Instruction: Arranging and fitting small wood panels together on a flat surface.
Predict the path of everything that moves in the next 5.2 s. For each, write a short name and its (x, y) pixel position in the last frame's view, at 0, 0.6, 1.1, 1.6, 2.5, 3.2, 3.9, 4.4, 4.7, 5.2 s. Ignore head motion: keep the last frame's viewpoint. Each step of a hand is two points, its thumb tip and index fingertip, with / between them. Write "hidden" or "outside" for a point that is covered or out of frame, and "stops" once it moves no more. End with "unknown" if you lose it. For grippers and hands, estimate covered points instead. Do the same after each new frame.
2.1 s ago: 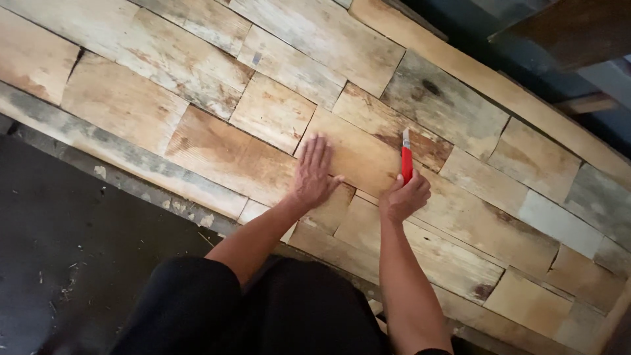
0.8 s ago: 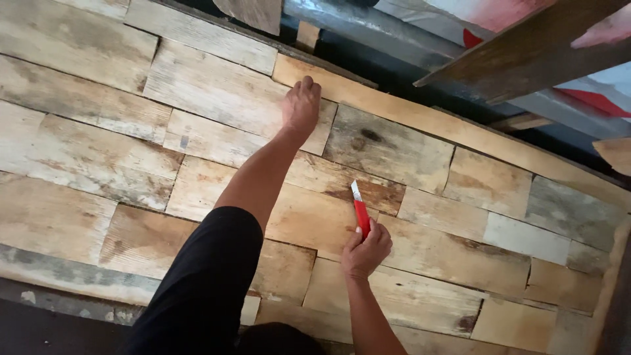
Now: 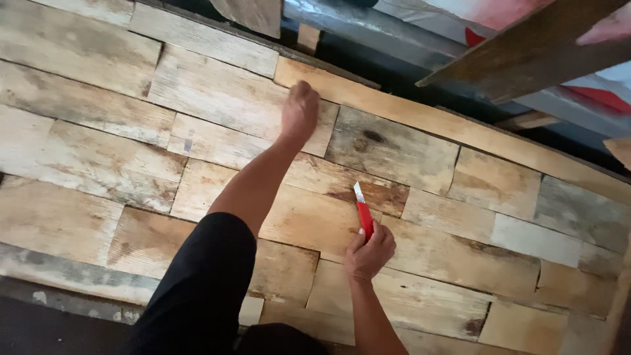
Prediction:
orange-brown stained wood panel: (194, 254) (194, 254) (194, 254) (194, 254) (194, 254) (194, 254) (194, 254) (204, 276) (207, 271) (219, 263)
left hand: (310, 98)/(312, 101) (291, 113)/(266, 79) (327, 174)/(315, 133) (322, 237)/(337, 197) (276, 245)/(254, 209) (168, 258)/(115, 254) (165, 255)/(117, 249) (150, 277)/(127, 251) (147, 278)/(121, 250) (147, 278)/(122, 248)
right hand: (361, 229)/(376, 221) (360, 230)/(374, 222) (363, 231)/(376, 223) (364, 234)/(378, 224) (364, 227)/(377, 221) (363, 218)/(377, 212) (315, 278)/(322, 269) (329, 270)/(336, 264) (333, 267)/(340, 263) (334, 268)/(340, 263)

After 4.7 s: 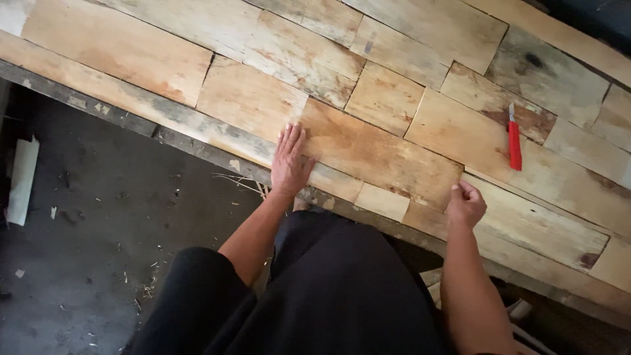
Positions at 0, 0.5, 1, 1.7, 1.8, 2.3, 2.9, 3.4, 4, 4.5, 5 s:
left hand: (316, 158)/(303, 128) (316, 158)/(304, 127) (329, 171)/(316, 132) (337, 171)/(325, 133) (328, 166)/(313, 131) (303, 162)/(287, 132) (301, 169)/(291, 136) (322, 159)/(297, 125) (319, 161)/(291, 130) (320, 161)/(295, 130) (315, 150)/(291, 123)
right hand: (455, 185)/(461, 182) (454, 186)/(460, 183) (446, 177)/(461, 172) (401, 166)/(429, 146) (402, 166)/(430, 146) (402, 166)/(431, 147) (404, 168)/(432, 148) (404, 170)/(434, 151) (419, 186)/(463, 176) (420, 189)/(464, 179) (420, 182)/(461, 177)

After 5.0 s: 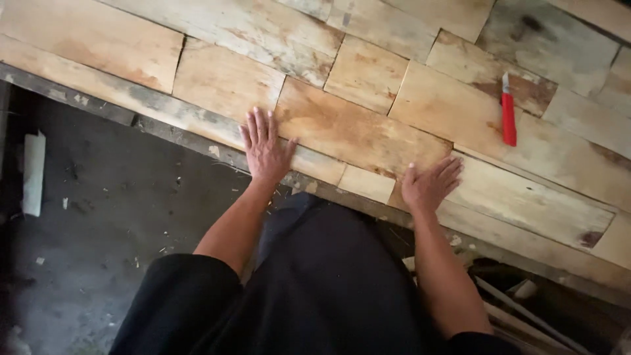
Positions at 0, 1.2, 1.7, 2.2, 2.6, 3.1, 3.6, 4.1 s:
red utility knife: (508, 111) (508, 111) (508, 111) (508, 111) (508, 111) (508, 111) (505, 95) (504, 89)
left hand: (296, 139)/(268, 112) (293, 144)/(260, 118) (296, 149)/(268, 119) (327, 187)/(314, 155) (337, 201)/(336, 171) (338, 202)/(337, 169) (310, 206)/(303, 181) (313, 210)/(305, 184)
right hand: (410, 165)/(453, 156) (429, 166)/(467, 152) (509, 163)/(551, 170) (398, 184)/(427, 160) (382, 190)/(403, 165) (432, 155)/(463, 133) (483, 125)/(506, 109) (496, 107)/(509, 99)

